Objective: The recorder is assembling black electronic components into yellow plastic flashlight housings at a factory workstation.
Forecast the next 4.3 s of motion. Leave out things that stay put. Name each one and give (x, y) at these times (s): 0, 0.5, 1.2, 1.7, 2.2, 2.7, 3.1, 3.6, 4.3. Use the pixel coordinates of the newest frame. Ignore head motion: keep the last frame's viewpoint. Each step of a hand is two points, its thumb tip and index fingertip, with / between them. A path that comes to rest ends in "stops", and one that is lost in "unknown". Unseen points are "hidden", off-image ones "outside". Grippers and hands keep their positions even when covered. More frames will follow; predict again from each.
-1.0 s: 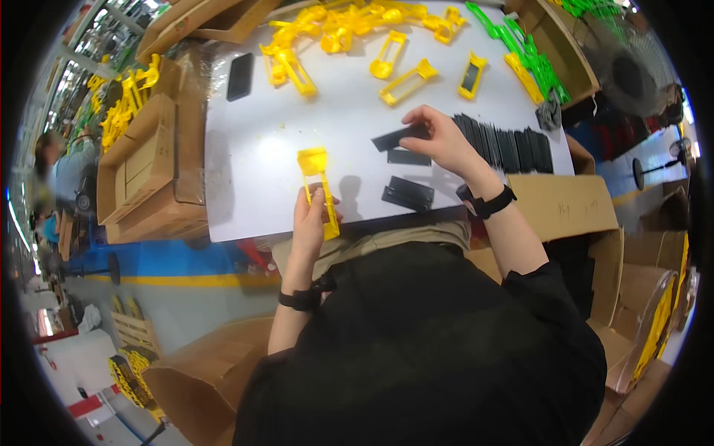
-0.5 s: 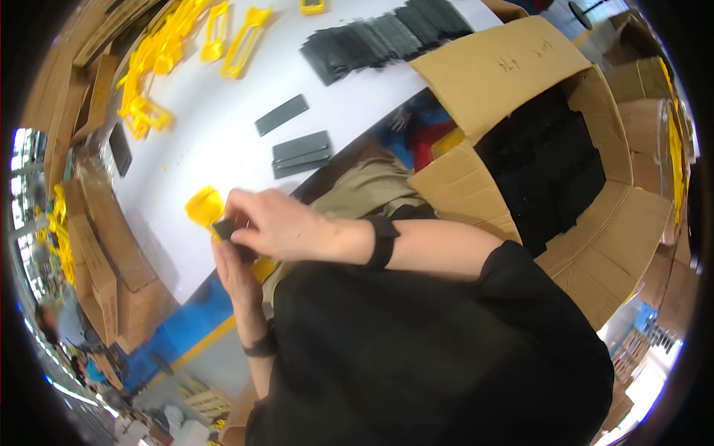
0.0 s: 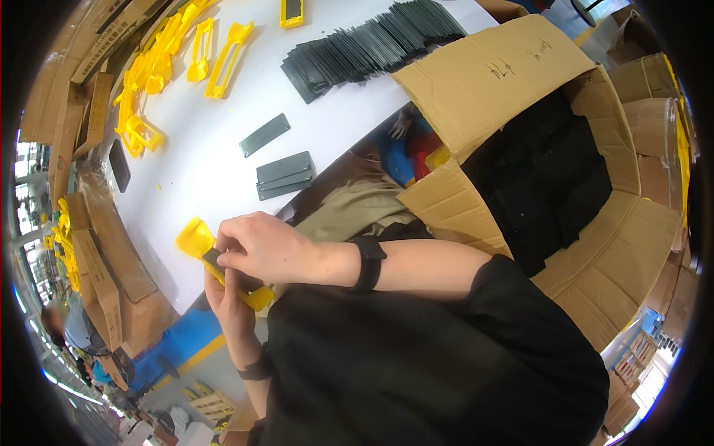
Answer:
yellow plastic flashlight housing: (218, 261) (221, 250) (213, 236) (219, 226) (246, 186) (225, 211) (220, 232) (225, 219) (227, 217)
black rectangular panel: (226, 270) (228, 255) (220, 240) (227, 238) (248, 210) (243, 227) (233, 239) (233, 225) (235, 222)
left hand: (222, 266)/(220, 244) (221, 248)/(224, 235) (202, 235)/(216, 222) (215, 239)/(224, 215) (236, 202)/(237, 196) (228, 219)/(227, 201) (219, 233)/(222, 216) (219, 212)/(229, 202) (222, 207)/(236, 201)
right hand: (226, 259)/(230, 249) (232, 246)/(237, 225) (233, 246)/(239, 233) (232, 246)/(240, 223) (250, 197)/(255, 183) (225, 228)/(231, 200) (222, 249)/(228, 209) (226, 252)/(228, 193) (226, 246)/(223, 191)

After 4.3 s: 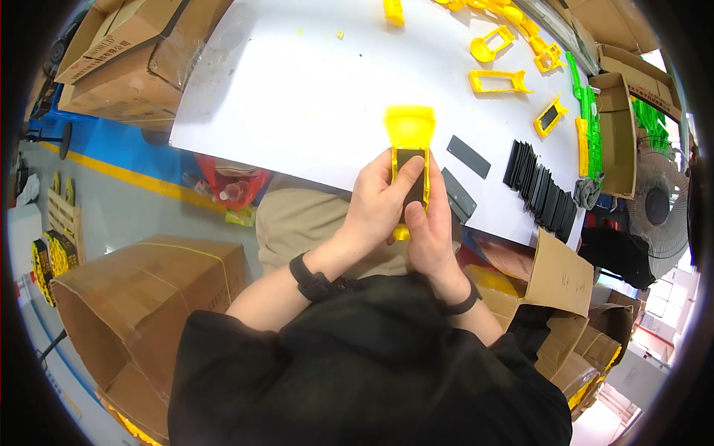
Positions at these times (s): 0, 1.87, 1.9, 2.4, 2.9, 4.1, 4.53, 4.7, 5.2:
yellow plastic flashlight housing: (409, 169) (421, 172) (423, 173) (407, 170) (410, 172) (398, 149) (398, 143) (402, 145) (409, 138)
black rectangular panel: (411, 183) (422, 195) (423, 196) (410, 185) (412, 185) (402, 166) (403, 162) (407, 163) (409, 150)
left hand: (417, 160)/(421, 167) (436, 170)/(442, 164) (436, 171)/(443, 166) (415, 152)/(420, 161) (415, 152)/(422, 160) (403, 131)/(412, 143) (408, 125)/(418, 142) (411, 128)/(421, 143) (406, 165)/(403, 152)
right hand: (412, 203)/(426, 149) (441, 193)/(442, 150) (441, 194)/(441, 151) (404, 202)/(421, 154) (403, 206)/(431, 152) (399, 188)/(403, 184) (406, 185)/(413, 184) (404, 185)/(413, 184) (416, 181)/(418, 172)

